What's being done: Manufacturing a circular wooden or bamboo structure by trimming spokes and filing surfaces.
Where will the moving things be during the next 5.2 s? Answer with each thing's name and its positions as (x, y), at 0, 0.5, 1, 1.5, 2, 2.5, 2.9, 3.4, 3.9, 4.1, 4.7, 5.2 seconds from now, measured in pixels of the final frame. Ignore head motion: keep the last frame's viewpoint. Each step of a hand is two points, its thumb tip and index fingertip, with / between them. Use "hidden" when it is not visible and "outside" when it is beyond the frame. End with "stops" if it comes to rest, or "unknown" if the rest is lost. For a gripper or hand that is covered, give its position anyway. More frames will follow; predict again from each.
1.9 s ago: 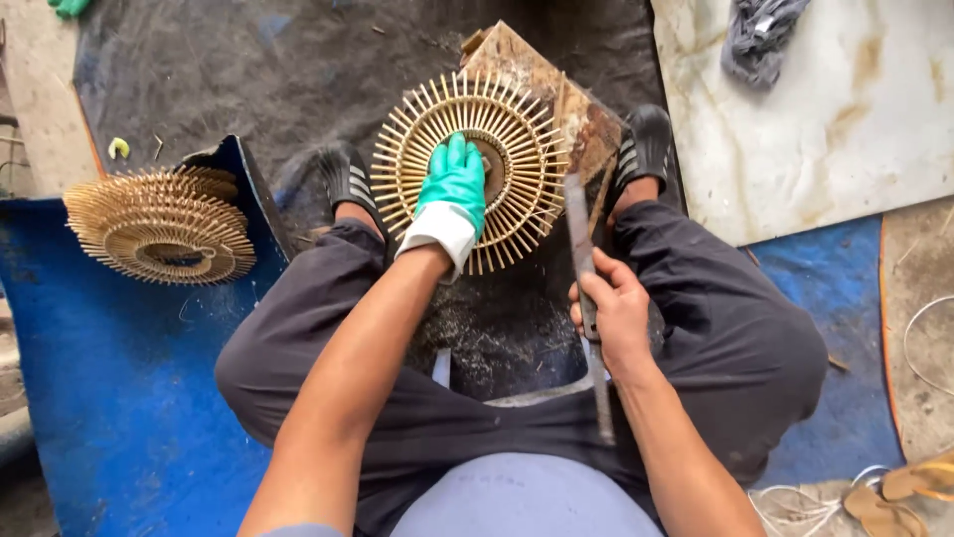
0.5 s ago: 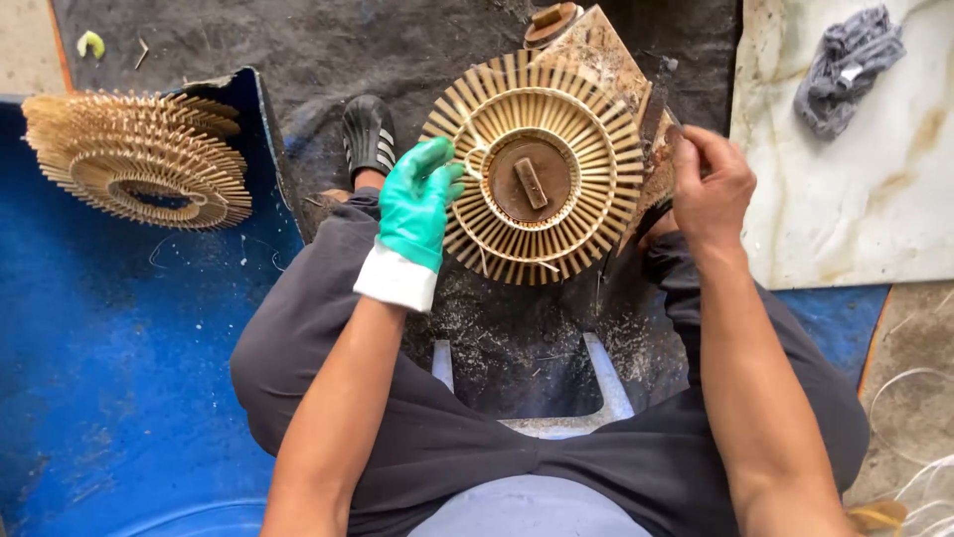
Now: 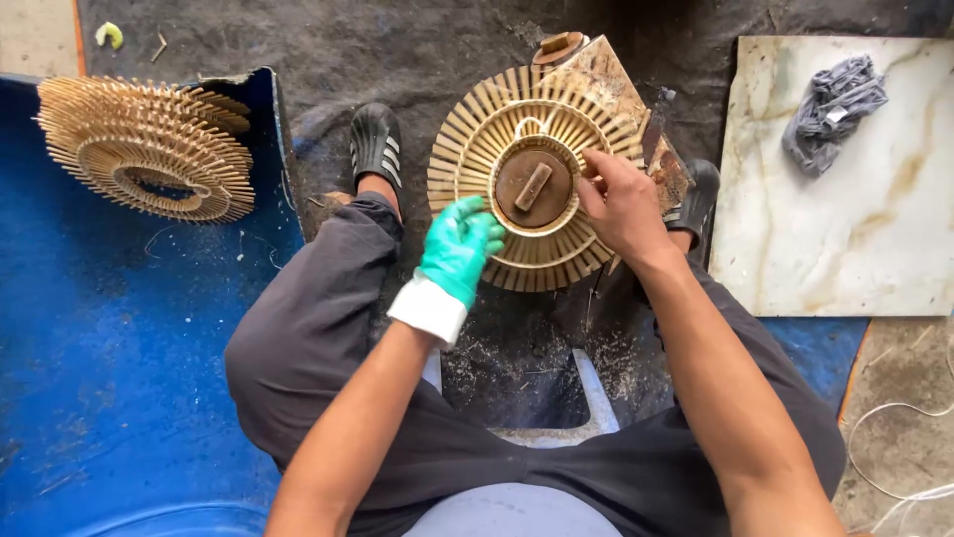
spoked bamboo ring: (534, 179) (544, 199) (550, 189) (542, 190) (552, 183) (535, 170) (533, 180) (554, 182) (544, 182) (544, 188) (546, 217) (557, 228)
long dark metal file: (651, 142) (651, 142) (651, 142) (651, 142) (651, 142) (651, 142) (651, 142) (651, 142) (645, 212) (656, 217) (685, 226) (906, 477)
thin flat bamboo stick: (640, 151) (640, 151) (640, 151) (640, 151) (640, 151) (640, 151) (640, 151) (640, 151) (640, 151) (633, 157) (609, 179) (586, 200)
brown wooden disc with handle: (534, 186) (545, 204) (551, 196) (542, 198) (544, 183) (532, 176) (532, 183) (546, 180) (533, 178) (535, 184) (549, 211) (560, 203)
left hand: (486, 221)/(484, 202) (536, 159)/(517, 161) (550, 146)/(535, 139) (553, 145)/(533, 141) (451, 162)/(460, 149) (492, 173)/(501, 128) (488, 181)/(503, 134) (540, 226)/(525, 140) (527, 221)/(513, 139) (528, 226)/(519, 142) (552, 178)/(529, 127) (482, 146)/(486, 120)
right hand: (580, 181)/(583, 156) (555, 163)/(579, 165) (568, 152)/(584, 167) (561, 153)/(582, 171) (721, 215)/(719, 206) (562, 147)/(583, 162) (570, 145)/(591, 164) (614, 219)/(643, 220) (593, 233)/(612, 221) (596, 229)/(626, 227) (693, 266)/(697, 274) (805, 306)/(813, 282)

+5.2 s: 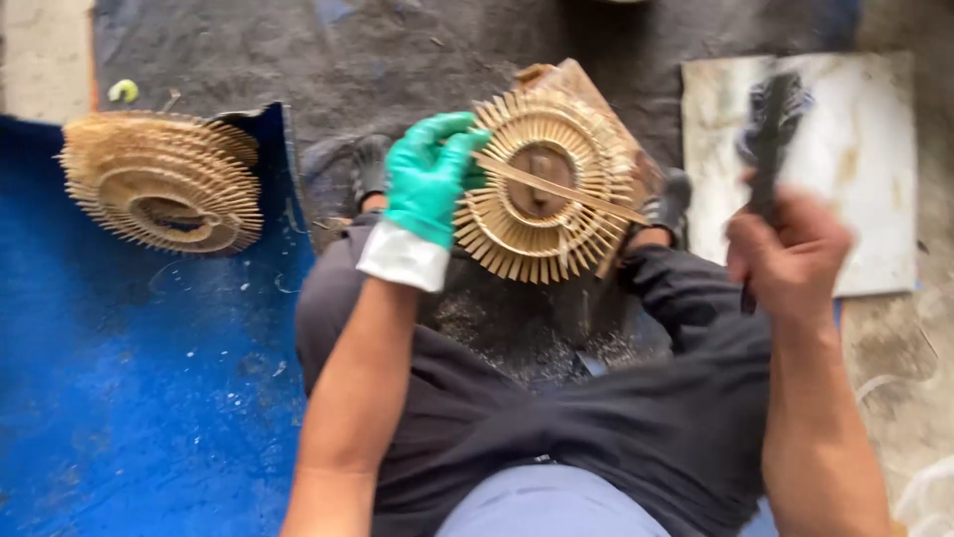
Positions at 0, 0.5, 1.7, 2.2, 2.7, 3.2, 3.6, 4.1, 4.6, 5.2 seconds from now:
spoked bamboo ring: (540, 183) (540, 183) (512, 162) (515, 156) (510, 159) (511, 163) (511, 160) (510, 162) (514, 170) (515, 155)
long dark metal file: (763, 186) (706, 157) (660, 108) (669, 108) (665, 110) (714, 128) (677, 197) (661, 199) (740, 136) (679, 104)
thin flat bamboo stick: (559, 189) (606, 198) (644, 199) (645, 189) (645, 193) (649, 210) (592, 305) (588, 304) (682, 220) (648, 191)
brown wooden disc with handle: (538, 180) hidden (514, 169) (516, 167) (512, 170) (510, 173) (511, 171) (510, 173) (513, 179) (516, 166)
left hand: (471, 140)/(472, 122) (561, 155)/(573, 131) (518, 198)/(517, 141) (523, 198)/(519, 142) (517, 194)/(524, 150) (522, 198)/(525, 152) (525, 198)/(528, 154) (524, 200)/(528, 156) (529, 199)/(520, 148) (526, 197)/(519, 134)
right hand: (737, 220)/(738, 201) (622, 190)/(619, 185) (627, 188)/(636, 194) (628, 178)/(639, 180) (623, 181)/(639, 191) (660, 203)/(645, 214) (615, 280)/(603, 252) (610, 276)/(602, 251) (681, 204)/(704, 200) (628, 176)/(649, 174)

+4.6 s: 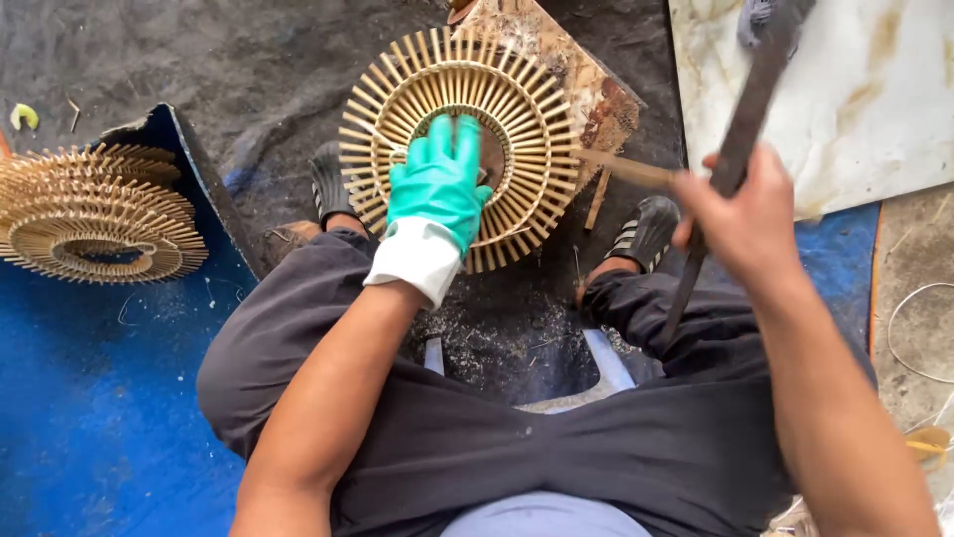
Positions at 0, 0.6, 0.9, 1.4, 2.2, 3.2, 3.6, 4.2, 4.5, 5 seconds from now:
spoked bamboo ring: (459, 149) (455, 132) (460, 131) (453, 132) (460, 129) (463, 127) (468, 129) (465, 137) stops
long dark metal file: (730, 167) (631, 118) (641, 113) (636, 108) (636, 108) (632, 120) (664, 114) (698, 128) (776, 241) (734, 247)
thin flat bamboo stick: (678, 182) (635, 143) (644, 132) (640, 137) (642, 138) (640, 143) (670, 133) (693, 124) (649, 187) (606, 214)
brown wooden disc with handle: (464, 157) (464, 141) (462, 137) (457, 142) (463, 138) (470, 132) (469, 136) (470, 138) (474, 140) (477, 140)
left hand: (483, 184)/(462, 119) (477, 185)/(455, 105) (479, 176)/(456, 99) (461, 172)/(461, 98) (469, 173)/(460, 110) (458, 154)/(464, 101) (475, 173)/(463, 105) (487, 182)/(469, 103) (488, 178)/(483, 103) (491, 180)/(493, 104)
right hand: (670, 179)/(703, 165) (603, 141)/(631, 132) (607, 129)/(635, 125) (614, 133)/(637, 132) (613, 135)/(635, 133) (609, 140)/(631, 142) (633, 131)/(653, 134) (675, 117)/(685, 129) (687, 189)/(673, 176) (621, 204)/(611, 198)

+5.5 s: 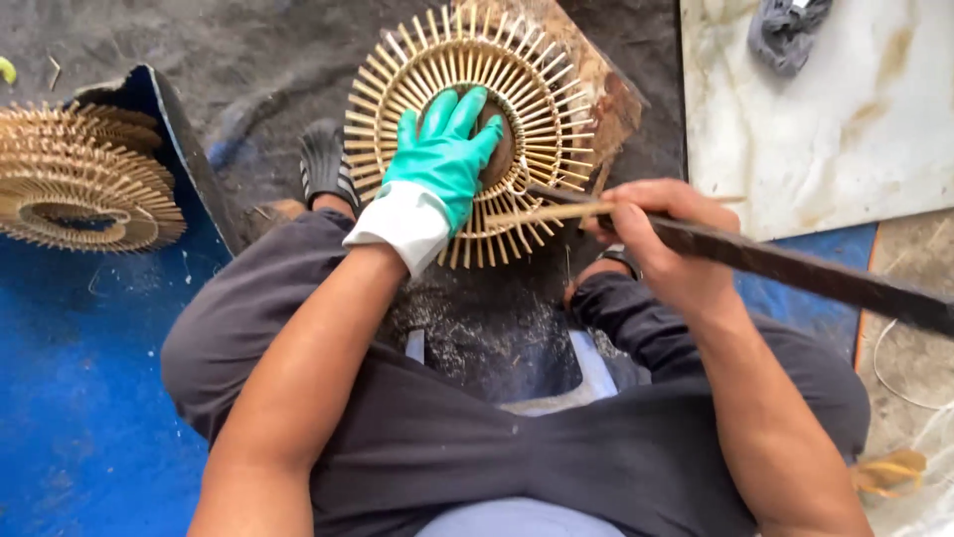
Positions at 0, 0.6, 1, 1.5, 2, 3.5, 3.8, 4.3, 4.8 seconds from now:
long dark metal file: (738, 252) (693, 122) (698, 121) (749, 202) (740, 116) (677, 99) (680, 95) (669, 101) (664, 104)
thin flat bamboo stick: (614, 207) (635, 171) (647, 167) (626, 168) (667, 154) (635, 142) (641, 143) (639, 148) (636, 154)
left hand: (466, 171)/(494, 114) (491, 173)/(473, 90) (488, 176)/(475, 89) (487, 173)/(479, 93) (484, 174)/(471, 95) (481, 183)/(464, 107) (463, 169)/(469, 109) (479, 177)/(460, 93) (473, 175)/(473, 101)
right hand: (618, 201)/(613, 197) (616, 158)/(628, 171) (625, 156)/(633, 166) (620, 174)/(618, 169) (652, 145)/(660, 155) (612, 132)/(619, 141) (612, 138)/(624, 144) (608, 139)/(620, 154) (612, 140)/(623, 158)

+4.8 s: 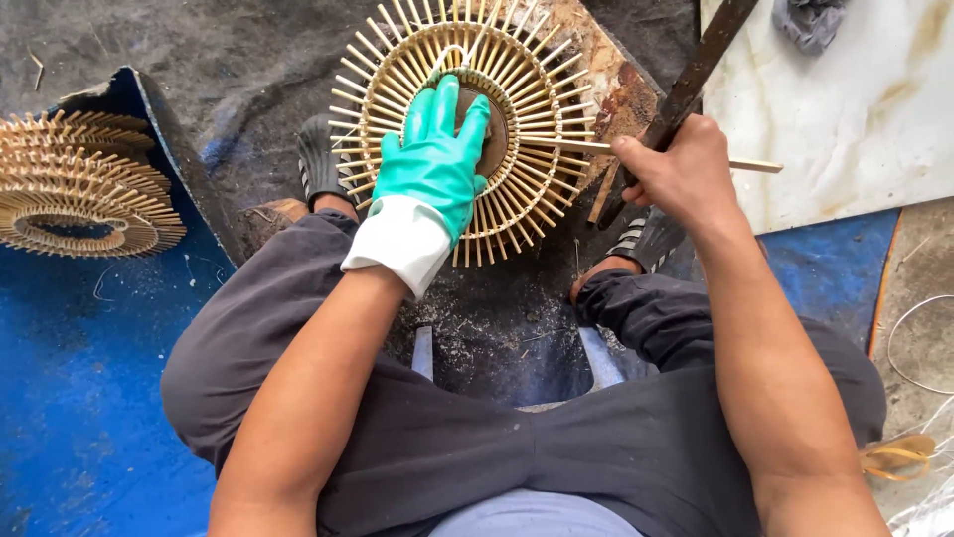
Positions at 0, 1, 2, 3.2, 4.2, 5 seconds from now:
long dark metal file: (680, 100) (803, 131) (684, 119) (787, 167) (786, 177) (694, 104)
thin flat bamboo stick: (650, 154) (704, 152) (646, 172) (624, 167) (625, 166) (651, 162)
left hand: (478, 177)/(478, 99) (459, 170)/(493, 117) (459, 155)/(484, 109) (478, 183)/(468, 96) (486, 192)/(498, 120) (478, 195)/(480, 131)
right hand: (624, 139)/(635, 157) (687, 140)/(694, 146) (623, 159)/(633, 170) (632, 163)/(635, 163) (640, 160)/(646, 161) (624, 150)/(636, 161)

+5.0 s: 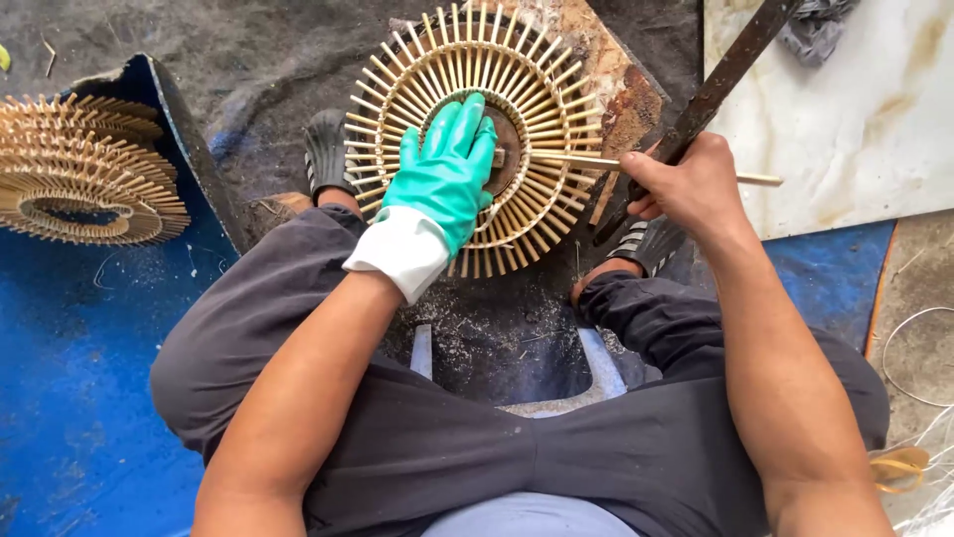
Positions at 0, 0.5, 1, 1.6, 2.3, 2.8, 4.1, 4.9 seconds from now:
spoked bamboo ring: (473, 142) (467, 143) (466, 165) (468, 169) (464, 161) (458, 155) (483, 172) (524, 134)
long dark metal file: (699, 112) (688, 100) (749, 101) (685, 76) (713, 78) (640, 67) (496, 82) (817, 105)
thin flat bamboo stick: (656, 169) (651, 157) (672, 142) (643, 193) (613, 179) stops
brown wooden disc with handle: (480, 154) (474, 152) (467, 176) (471, 178) (462, 167) (457, 162) (483, 174) hidden
left hand: (483, 198)/(486, 135) (478, 192)/(479, 119) (427, 178)/(418, 126) (464, 257)/(445, 197) (372, 173)/(355, 130) (424, 196)/(402, 167) (461, 129)/(448, 123) (470, 257)/(511, 206)
right hand: (629, 156)/(640, 167) (622, 147)/(633, 159) (667, 125)/(671, 144) (616, 133)/(621, 145) (676, 109)/(683, 119) (590, 80)/(607, 92) (491, 111)/(526, 120) (778, 80)/(758, 94)

